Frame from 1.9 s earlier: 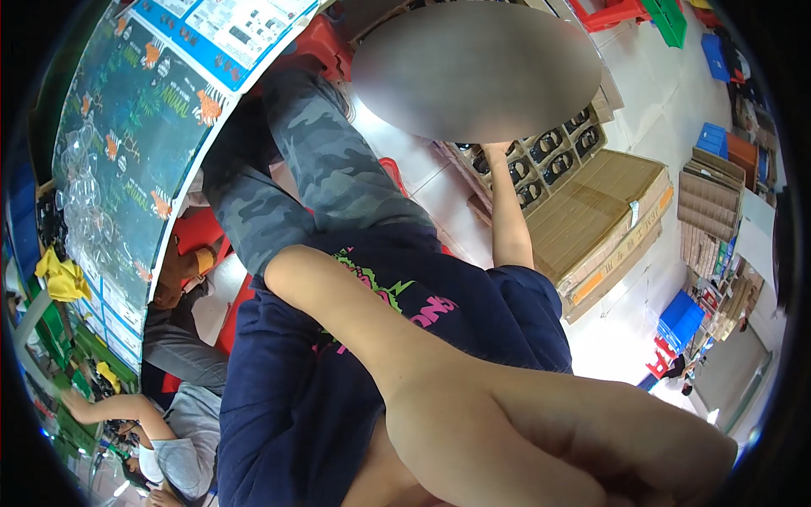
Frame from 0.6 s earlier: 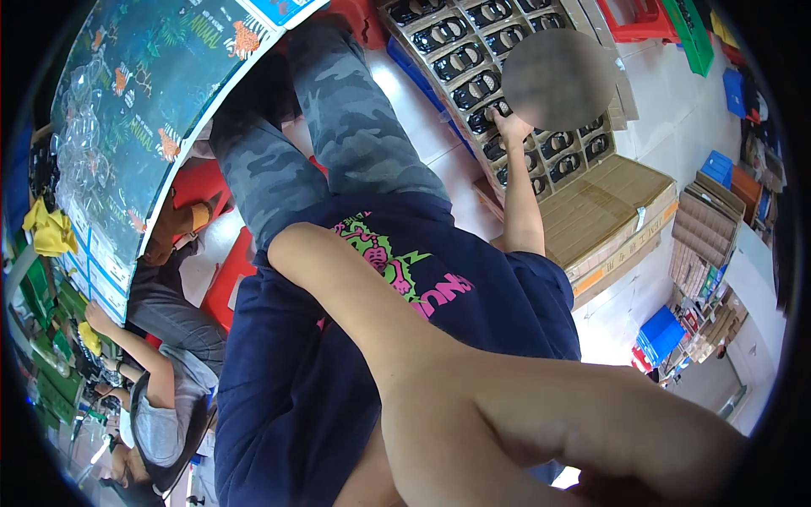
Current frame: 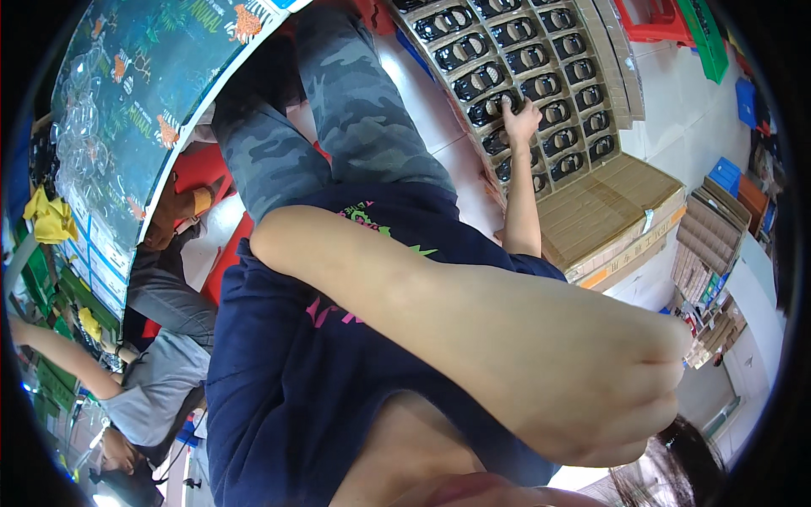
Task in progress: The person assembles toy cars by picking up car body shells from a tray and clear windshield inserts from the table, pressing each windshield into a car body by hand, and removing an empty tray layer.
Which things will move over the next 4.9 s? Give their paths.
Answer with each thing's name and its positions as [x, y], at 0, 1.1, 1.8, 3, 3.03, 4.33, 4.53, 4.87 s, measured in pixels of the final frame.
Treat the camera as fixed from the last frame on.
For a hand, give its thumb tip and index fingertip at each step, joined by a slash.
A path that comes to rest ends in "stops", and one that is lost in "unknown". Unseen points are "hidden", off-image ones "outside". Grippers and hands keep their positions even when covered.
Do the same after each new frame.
black toy car body shell: [494, 108] [499, 101] [327, 138] [255, 158] [258, 156] [244, 175] [251, 170] [231, 193]
clear plastic windshield insert: hidden hidden [117, 156] [275, 195] stops
left hand: [601, 435]/[624, 398] [216, 358]/[200, 367] [129, 161]/[121, 156] [288, 255]/[281, 236] [288, 255]/[282, 237] [293, 249]/[274, 229] [313, 274]/[277, 206] [258, 179]/[235, 157]
right hand: [504, 100]/[526, 97] [505, 97]/[524, 98] [355, 136]/[368, 92] [326, 132]/[269, 135] [328, 132]/[273, 134] [292, 171]/[264, 141] [297, 170]/[278, 134] [284, 183]/[268, 141]

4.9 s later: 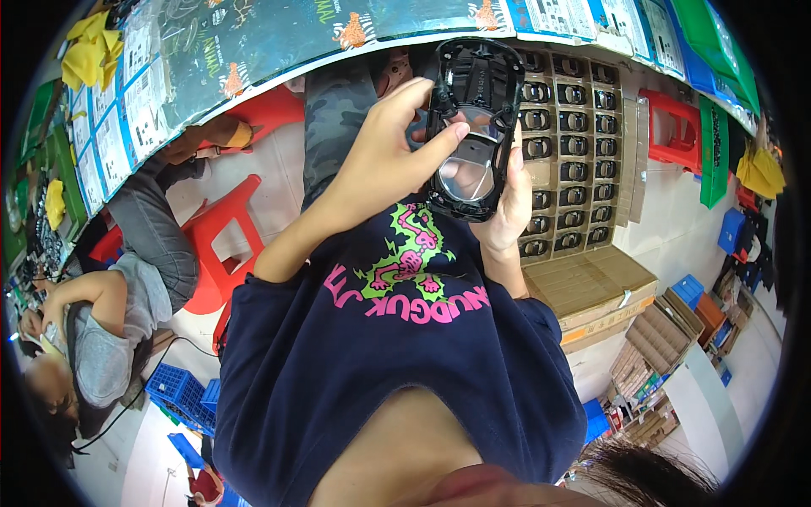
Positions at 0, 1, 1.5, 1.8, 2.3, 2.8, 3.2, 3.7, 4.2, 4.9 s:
black toy car body shell: [473, 127] [413, 91] [110, 132] [112, 118] [92, 157] [92, 157] hidden hidden hidden hidden
black toy car body shell: [536, 147] [536, 147] [530, 149] [535, 157] [462, 151] [484, 139] [512, 131] [511, 137] [497, 138] [482, 129]
clear plastic windshield insert: [468, 157] [396, 122] [124, 136] hidden hidden hidden hidden hidden hidden hidden
clear plastic windshield insert: hidden hidden hidden hidden hidden [201, 65] [486, 176] [499, 183] [493, 165] [475, 151]
left hand: [460, 132]/[441, 102] [387, 103]/[376, 76] [113, 134]/[114, 141] [113, 125]/[104, 133] [199, 48]/[178, 43] [211, 56]/[205, 49] [461, 207]/[482, 198] [464, 212]/[498, 204] [486, 227]/[493, 170] [472, 133]/[462, 114]
right hand: [516, 149]/[482, 111] [451, 152]/[443, 99] [521, 141]/[539, 140] [541, 150]/[559, 148] [477, 142]/[496, 143] [478, 151]/[498, 136] [552, 150]/[502, 121] [564, 163]/[499, 126] [548, 157]/[499, 123] [480, 151]/[482, 122]

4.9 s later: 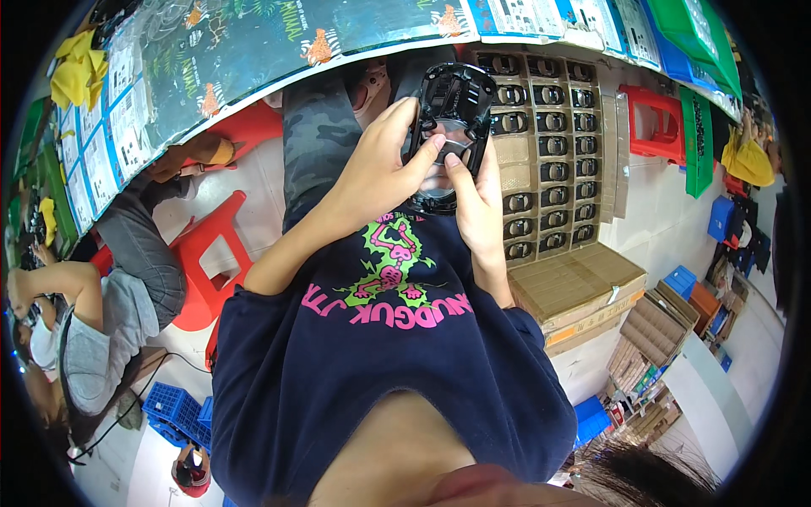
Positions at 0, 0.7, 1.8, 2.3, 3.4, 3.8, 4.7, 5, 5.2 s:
black toy car body shell: [450, 134] [425, 204] [104, 128] [92, 158] stops
black toy car body shell: [509, 123] [509, 123] [514, 129] [512, 121] [497, 143] [473, 111] [414, 50] stops
clear plastic windshield insert: [445, 157] [441, 174] [134, 120] hidden hidden hidden hidden hidden hidden
left hand: [441, 139]/[431, 121] [427, 160]/[435, 142] [123, 130]/[121, 134] [96, 100]/[83, 99] outside [366, 105]/[392, 89] [415, 111]/[428, 92] [411, 117]/[417, 88] [408, 112]/[418, 84]
right hand: [450, 156]/[451, 128] [447, 188]/[457, 119] [507, 133]/[520, 127] [509, 120]/[523, 121] [529, 128]/[501, 110] [523, 93]/[457, 59] [392, 84]/[464, 50] [387, 90]/[452, 53] [389, 89]/[450, 56]

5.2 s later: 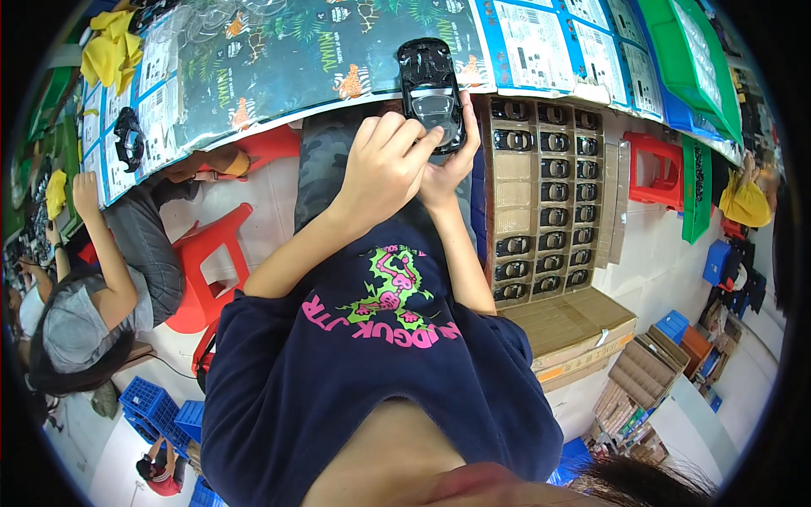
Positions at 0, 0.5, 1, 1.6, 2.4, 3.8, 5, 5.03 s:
black toy car body shell: [431, 98] [429, 97] [438, 115] [442, 132] [420, 231] [397, 210] [159, 97] [143, 122]
clear plastic windshield insert: [433, 117] [433, 111] [439, 141] [436, 153] [429, 188] [399, 183] [165, 108] [148, 132]
left hand: [424, 155]/[437, 130] [434, 147]/[433, 115] [433, 126]/[408, 84] [435, 133]/[429, 118] [424, 183]/[429, 155] [386, 178]/[386, 174] [158, 121]/[156, 119] [147, 130]/[146, 133]
right hand: [409, 130]/[468, 105] [403, 132]/[465, 107] [396, 153]/[476, 138] [444, 155]/[439, 140] [432, 206]/[447, 155] [507, 284]/[481, 180] [506, 150]/[522, 142] [504, 146]/[523, 138]

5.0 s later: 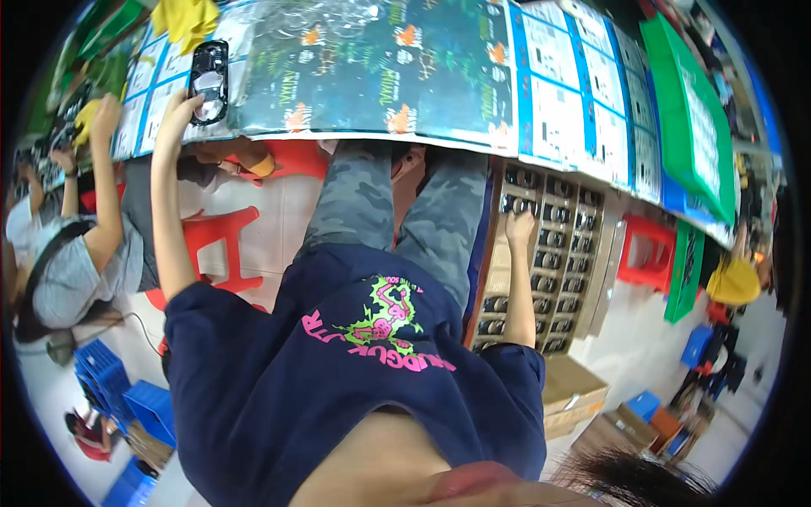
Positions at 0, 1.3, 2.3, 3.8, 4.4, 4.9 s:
black toy car body shell: [209, 82] [154, 89] hidden hidden hidden hidden
black toy car body shell: [518, 205] [499, 225] [473, 213] [459, 203] [263, 90] [199, 87]
clear plastic windshield insert: hidden [346, 55] [461, 239] [450, 221] [259, 111] hidden
left hand: [207, 93]/[205, 95] [322, 63]/[333, 54] [424, 261]/[453, 257] [451, 206]/[452, 184] [252, 93]/[250, 85] [186, 75]/[174, 68]
right hand: [511, 213]/[529, 209] [502, 241]/[492, 225] [511, 229]/[466, 200] [456, 218]/[455, 197] [472, 212]/[459, 211] [520, 187]/[538, 183]

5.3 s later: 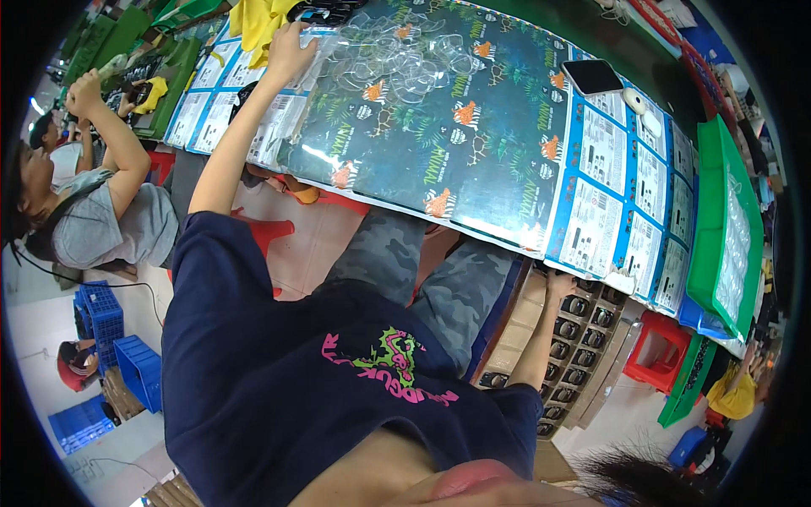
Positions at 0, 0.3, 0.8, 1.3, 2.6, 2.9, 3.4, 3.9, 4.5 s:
black toy car body shell: [550, 270] [542, 298] [483, 311] [489, 316] [471, 316] [469, 312] [469, 304] [469, 303] [356, 168]
clear plastic windshield insert: hidden [343, 57] [470, 238] [463, 317] [457, 327] [456, 324] [459, 311] [457, 308] [370, 188]
left hand: [315, 36]/[309, 25] [337, 64]/[337, 57] [434, 260]/[439, 264] [423, 313]/[432, 317] [463, 312]/[472, 298] [465, 305]/[471, 295] [464, 297]/[464, 287] [460, 295]/[464, 280] [361, 157]/[354, 141]
right hand: [549, 266]/[574, 270] [540, 309]/[549, 296] [480, 344]/[490, 285] [486, 338]/[486, 290] [506, 337]/[477, 298] [499, 332]/[476, 299] [462, 312]/[470, 291] [458, 308]/[469, 288] [403, 300]/[447, 261]

